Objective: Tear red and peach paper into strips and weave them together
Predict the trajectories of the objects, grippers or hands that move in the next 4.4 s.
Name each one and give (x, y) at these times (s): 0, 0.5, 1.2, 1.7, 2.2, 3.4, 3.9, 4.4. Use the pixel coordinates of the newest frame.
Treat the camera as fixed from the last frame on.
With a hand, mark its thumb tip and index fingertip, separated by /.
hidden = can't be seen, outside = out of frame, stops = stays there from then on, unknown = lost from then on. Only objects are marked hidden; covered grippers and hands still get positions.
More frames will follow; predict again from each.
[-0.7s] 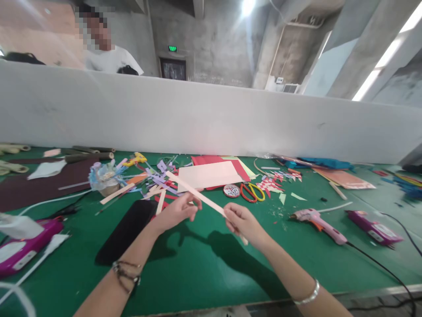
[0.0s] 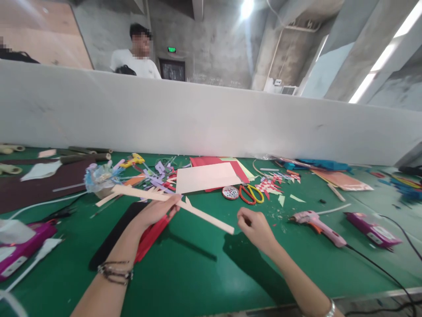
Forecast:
long peach paper strip: (178, 203) (213, 242) (214, 266) (216, 265) (216, 260) (214, 266) (220, 263) (213, 265)
left hand: (186, 196)/(180, 215) (217, 230)/(208, 244) (219, 214)/(218, 218) (219, 213)/(220, 219) (216, 208)/(219, 219) (211, 204)/(206, 217) (215, 206)/(212, 218) (215, 206)/(212, 218)
right hand: (238, 218)/(239, 225) (204, 212)/(204, 206) (197, 244)/(203, 246) (214, 204)/(217, 208) (217, 201)/(218, 208) (212, 210)/(216, 221) (215, 204)/(220, 217) (215, 202)/(219, 217)

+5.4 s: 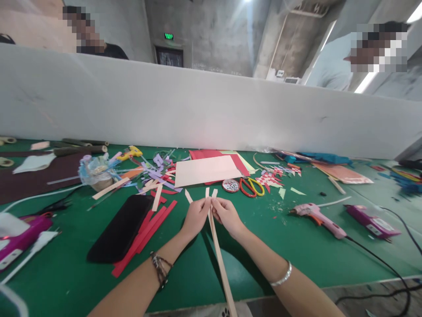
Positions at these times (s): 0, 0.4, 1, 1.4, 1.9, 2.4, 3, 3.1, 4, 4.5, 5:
long peach paper strip: (218, 251) (222, 247) (223, 245) (212, 243) (211, 238) (204, 239) (211, 237) (210, 235) (212, 226) (214, 226) (209, 221)

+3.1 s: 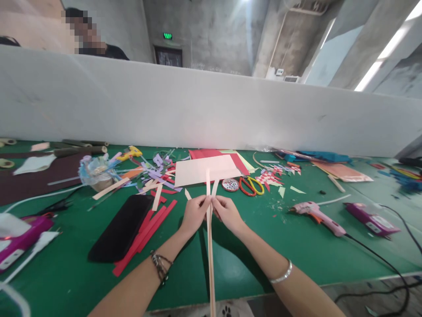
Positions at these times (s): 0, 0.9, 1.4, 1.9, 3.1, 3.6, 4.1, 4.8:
long peach paper strip: (210, 233) (211, 225) (214, 224) (208, 220) (218, 219) (215, 216) (211, 215) (209, 214)

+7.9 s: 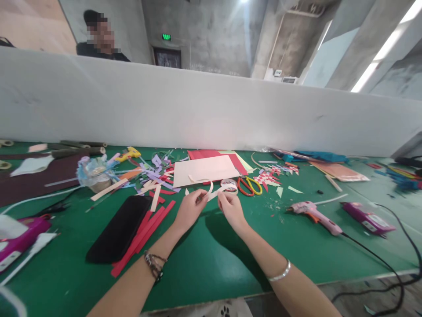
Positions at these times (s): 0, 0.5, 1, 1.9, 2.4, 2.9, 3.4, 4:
long peach paper strip: (215, 194) (203, 191) (207, 190) (211, 197) (210, 196) (206, 198) (208, 196) (209, 195)
left hand: (209, 197)/(210, 201) (196, 184)/(197, 180) (208, 158)/(207, 156) (207, 162)/(203, 172) (204, 162)/(203, 171) (201, 160)/(199, 171) (205, 162)/(204, 174) (207, 162)/(206, 175)
right hand: (220, 192)/(222, 206) (212, 194)/(211, 199) (209, 158)/(211, 166) (208, 162)/(211, 173) (207, 165)/(211, 175) (206, 167)/(208, 176) (206, 163)/(209, 174) (211, 160)/(213, 172)

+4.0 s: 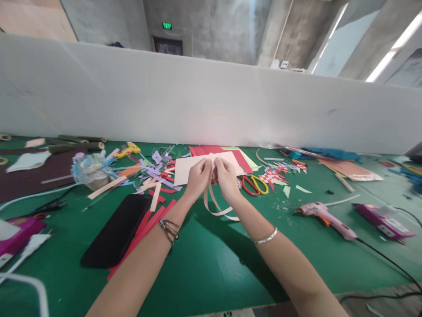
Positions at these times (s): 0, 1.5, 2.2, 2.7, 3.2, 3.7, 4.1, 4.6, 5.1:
long peach paper strip: (212, 195) (214, 192) (217, 184) (216, 182) (223, 178) (222, 184) (214, 173) (207, 176) (208, 184)
narrow curved peach paper strip: hidden hidden hidden hidden (195, 179) (183, 206) stops
left hand: (210, 159)/(209, 173) (208, 159)/(209, 171) (215, 158)/(212, 172) (213, 158)/(212, 171) (193, 147)/(196, 161) (224, 163)/(233, 176) (217, 167)/(223, 169) (205, 154)/(213, 158) (217, 160)/(218, 168)
right hand: (215, 158)/(216, 171) (210, 161)/(213, 174) (220, 154)/(220, 168) (215, 158)/(219, 171) (221, 151)/(217, 160) (235, 145)/(230, 144) (217, 162)/(209, 163) (213, 174)/(202, 176) (215, 162)/(210, 154)

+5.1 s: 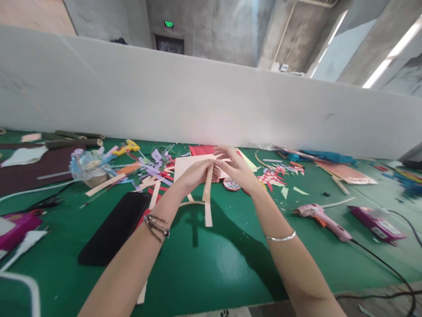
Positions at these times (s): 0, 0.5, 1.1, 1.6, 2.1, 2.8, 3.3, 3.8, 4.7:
long peach paper strip: (208, 183) (216, 186) (208, 184) (214, 174) (212, 174) (220, 165) (217, 169) (217, 168) (222, 166)
left hand: (218, 159)/(219, 168) (220, 164)/(225, 175) (207, 155)/(217, 164) (210, 153)/(215, 172) (222, 162)/(225, 171) (219, 168)/(214, 179) (218, 185)/(216, 183) (217, 182)/(212, 185) (217, 172)/(212, 181)
right hand: (216, 161)/(211, 153) (222, 158)/(218, 160) (210, 177)/(205, 165) (212, 169)/(208, 171) (230, 157)/(228, 159) (229, 157)/(229, 156) (232, 162)/(228, 160) (231, 163)/(227, 162) (236, 161)/(231, 161)

